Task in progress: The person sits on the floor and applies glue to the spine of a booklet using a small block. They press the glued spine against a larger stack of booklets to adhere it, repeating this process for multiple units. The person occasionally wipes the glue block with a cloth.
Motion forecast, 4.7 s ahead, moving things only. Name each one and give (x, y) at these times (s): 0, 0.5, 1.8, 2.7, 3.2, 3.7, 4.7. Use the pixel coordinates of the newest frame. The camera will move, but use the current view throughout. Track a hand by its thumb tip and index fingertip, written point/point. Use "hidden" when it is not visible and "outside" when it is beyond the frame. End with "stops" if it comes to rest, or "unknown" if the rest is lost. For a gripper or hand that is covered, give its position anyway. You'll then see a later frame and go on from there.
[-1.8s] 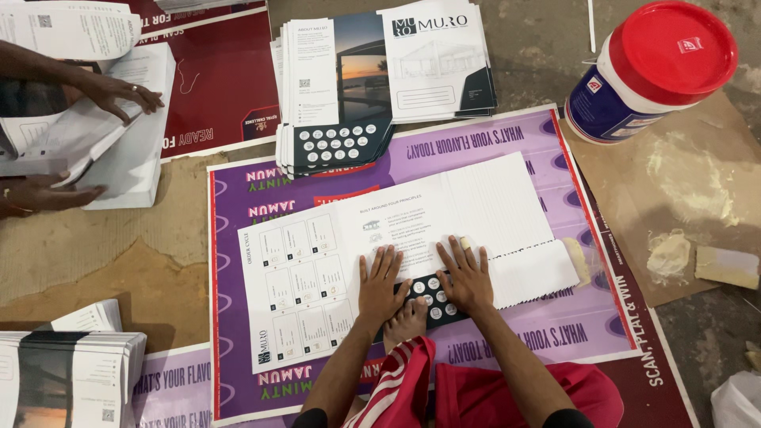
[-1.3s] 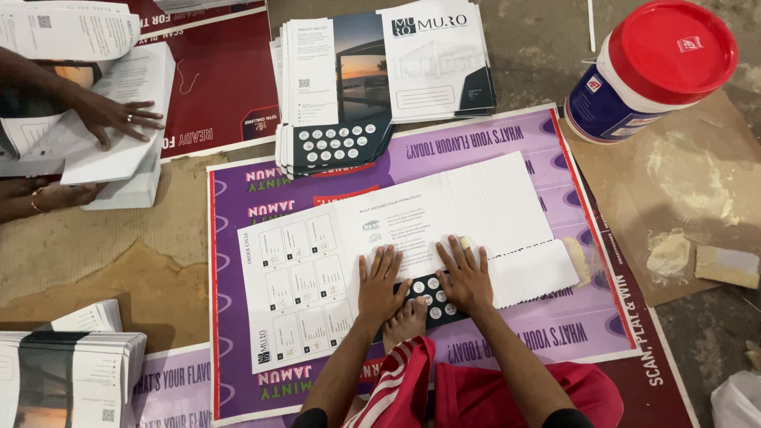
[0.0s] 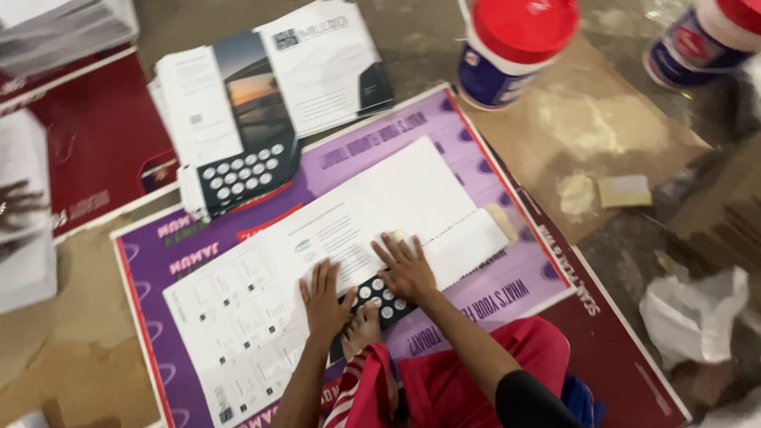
fanned stack of open white printed folders: (337, 276) (337, 276) (367, 234) (356, 252) stops
left hand: (355, 289)/(336, 263) (352, 244)/(337, 214) (334, 209)/(330, 193) (424, 252)/(428, 203) (413, 279)/(406, 240) (420, 270)/(408, 246) (423, 291)/(414, 263)
right hand: (379, 272)/(375, 241) (406, 259)/(405, 231) (493, 232)/(521, 216) (499, 234)/(517, 215) (465, 246)/(470, 219) (427, 259)/(428, 231) (469, 269)/(471, 237)

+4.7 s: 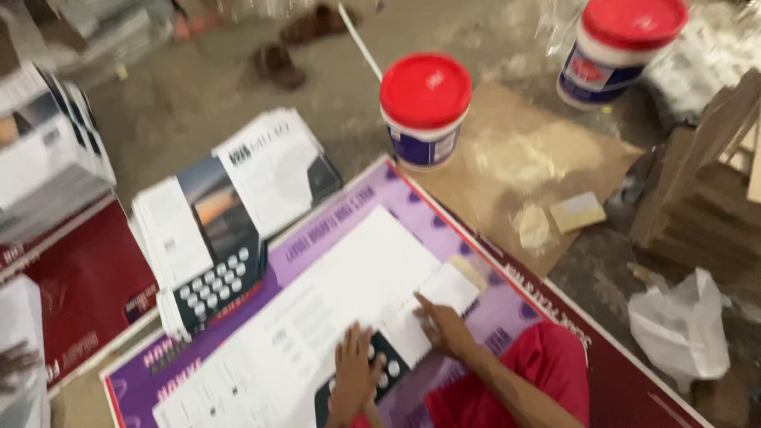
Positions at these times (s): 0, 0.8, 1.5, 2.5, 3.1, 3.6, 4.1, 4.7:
left hand: (382, 355)/(368, 326) (377, 352)/(367, 324) (367, 350)/(356, 326) (363, 344)/(352, 319) (363, 345)/(352, 321) (362, 345)/(352, 321) (371, 341)/(349, 312) (366, 341)/(344, 310)
right hand: (423, 325)/(418, 292) (420, 318)/(419, 285) (494, 254)/(489, 232) (515, 246)/(512, 226) (517, 251)/(510, 232) (520, 251)/(515, 227) (472, 281)/(455, 263) (421, 318)/(383, 302)

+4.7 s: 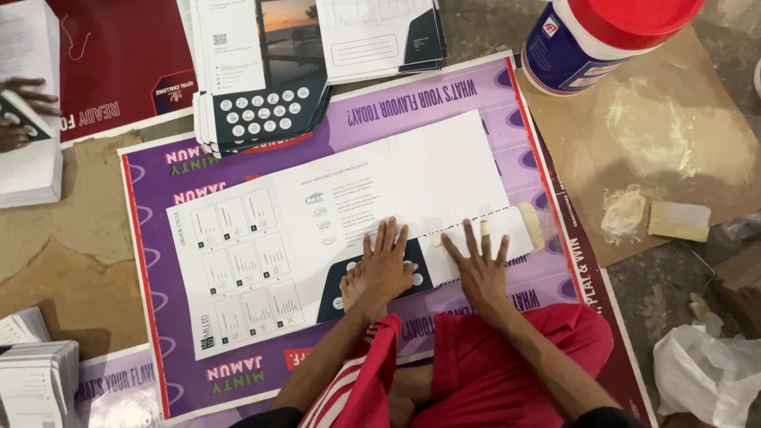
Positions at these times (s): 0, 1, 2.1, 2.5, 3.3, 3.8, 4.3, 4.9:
right hand: (475, 268)/(444, 237) (459, 276)/(428, 241) (484, 261)/(449, 232) (526, 241)/(491, 222) (513, 252)/(486, 222) (500, 250)/(472, 218) (531, 247)/(506, 215) (522, 242)/(500, 209)

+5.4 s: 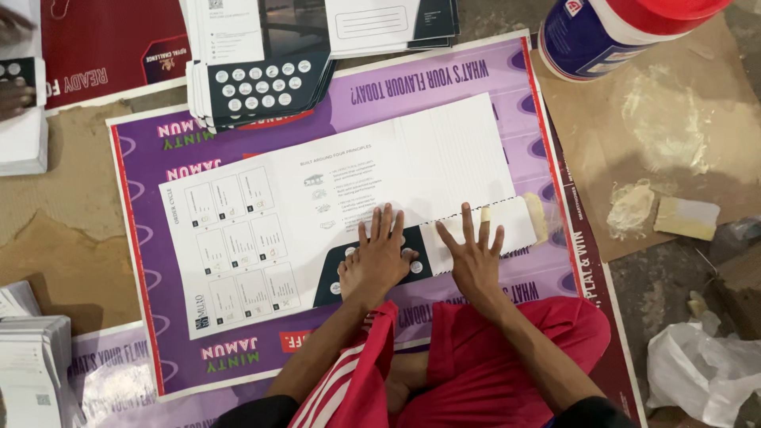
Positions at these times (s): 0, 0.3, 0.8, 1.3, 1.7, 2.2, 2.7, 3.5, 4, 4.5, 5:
right hand: (465, 255)/(436, 223) (460, 256)/(432, 225) (473, 250)/(449, 219) (498, 246)/(475, 211) (493, 251)/(462, 217) (511, 240)/(490, 207) (516, 241)/(488, 210) (524, 236)/(498, 204) (525, 240)/(512, 203) (453, 260)/(425, 228) (498, 245)/(472, 214)

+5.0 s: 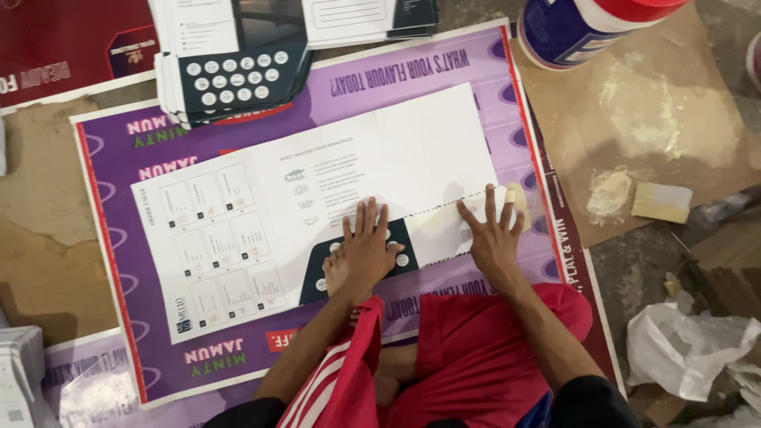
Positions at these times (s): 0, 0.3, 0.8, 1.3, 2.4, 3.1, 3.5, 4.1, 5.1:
right hand: (486, 235)/(460, 204) (519, 218)/(500, 190) (450, 249)/(415, 220) (507, 225)/(483, 195) (597, 219)/(613, 194) (457, 254)/(427, 225) (446, 259)/(423, 229) (458, 260)/(437, 219) (507, 236)/(481, 206)

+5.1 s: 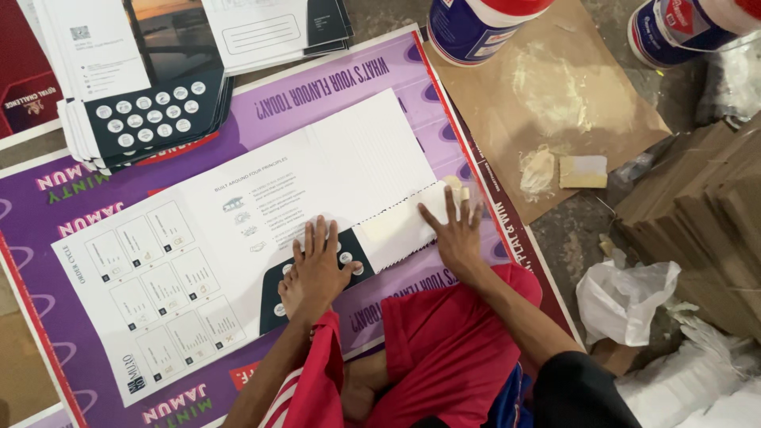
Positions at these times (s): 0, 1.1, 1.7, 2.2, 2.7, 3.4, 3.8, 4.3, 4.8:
right hand: (457, 229)/(428, 204) (427, 256)/(398, 224) (403, 271)/(369, 244) (415, 250)/(389, 220) (457, 225)/(441, 196) (520, 198)/(525, 183) (528, 201)/(530, 182) (421, 266)/(386, 242) (413, 264)/(388, 242)

